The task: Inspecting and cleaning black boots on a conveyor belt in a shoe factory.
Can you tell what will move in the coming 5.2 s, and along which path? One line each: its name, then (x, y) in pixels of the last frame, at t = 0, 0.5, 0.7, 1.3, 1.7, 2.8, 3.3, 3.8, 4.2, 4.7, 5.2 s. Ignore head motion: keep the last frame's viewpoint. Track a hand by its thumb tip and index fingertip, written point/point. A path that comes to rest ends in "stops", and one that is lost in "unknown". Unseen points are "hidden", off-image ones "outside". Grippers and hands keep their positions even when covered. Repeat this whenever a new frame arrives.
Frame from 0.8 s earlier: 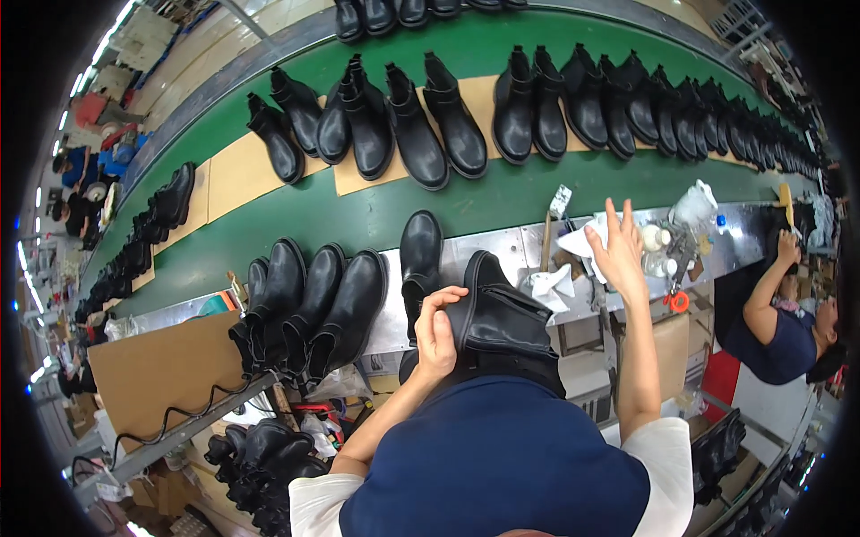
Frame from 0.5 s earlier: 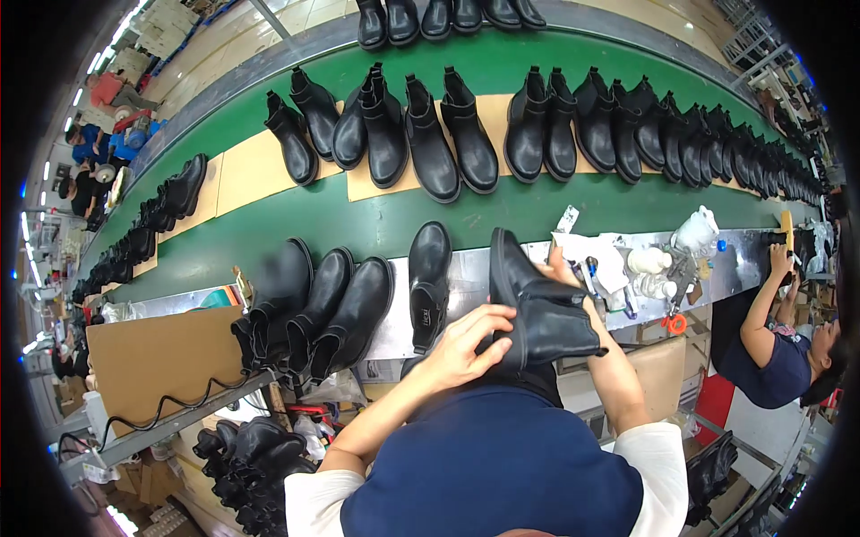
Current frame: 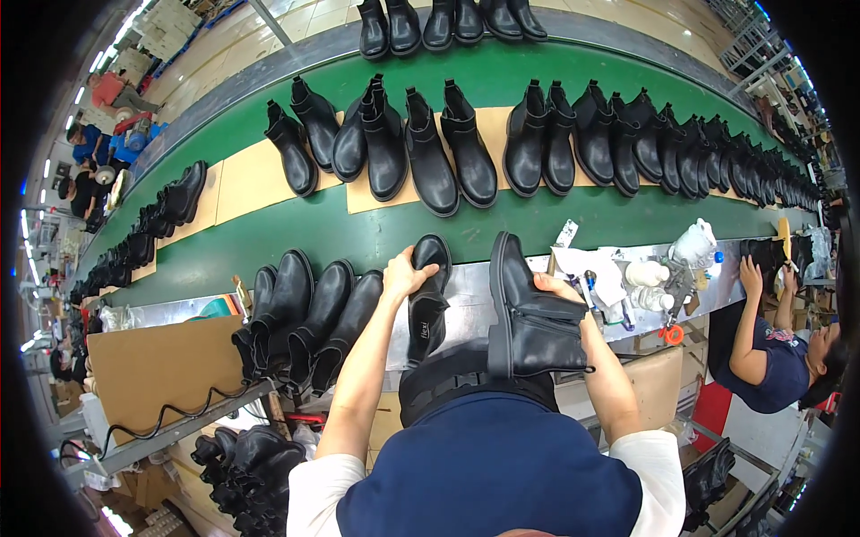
black leather ankle boot: (527, 315) (475, 284) (486, 286) (496, 230) (489, 279) (527, 291) (530, 291) (499, 326) (488, 286) (476, 289) (482, 285)
black leather ankle boot: (429, 293) (429, 275) (444, 275) (452, 234) (441, 287) (416, 312) (424, 294) stops
left hand: (438, 270)/(408, 246) (423, 275)/(410, 276) (431, 292)/(434, 297) (426, 241)/(453, 247) (422, 297)/(429, 294) (435, 288)/(443, 261) (430, 275)/(400, 253) (480, 211)/(481, 202) (432, 308)/(431, 310) (456, 314)/(440, 307) (467, 309)/(460, 304)
right hand: (534, 278)/(508, 279) (492, 263)/(513, 261) (494, 266)/(511, 265) (522, 225)/(491, 237) (515, 280)/(503, 282) (566, 264)/(501, 231) (569, 269)/(504, 231) (511, 287)/(486, 264) (493, 258)/(511, 235) (510, 262)/(508, 267) (524, 262)/(513, 276)

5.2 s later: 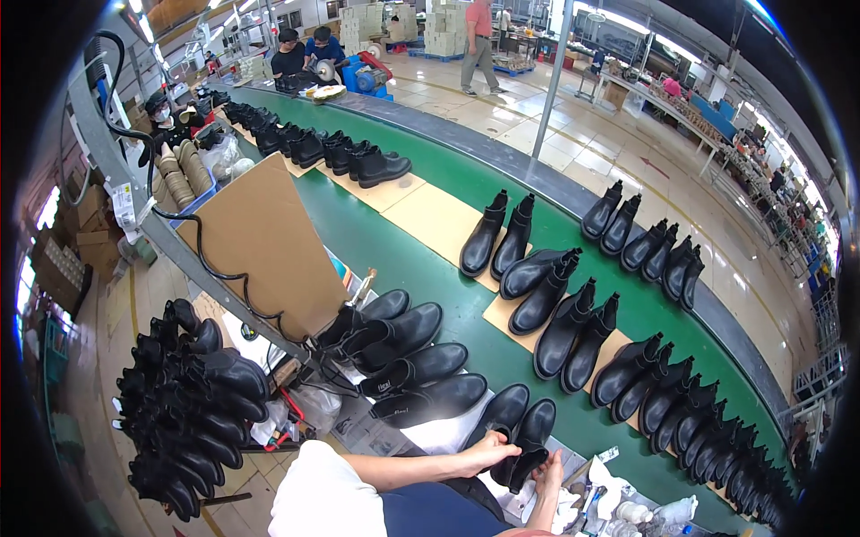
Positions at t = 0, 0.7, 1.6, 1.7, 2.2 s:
left hand: (518, 450)/(509, 444) (531, 461)/(521, 461) (507, 453)/(503, 448) (507, 453)/(502, 447) (498, 446)/(494, 433)
right hand: (560, 451)/(543, 454) (557, 459)/(540, 458) (530, 443)/(515, 449) stops

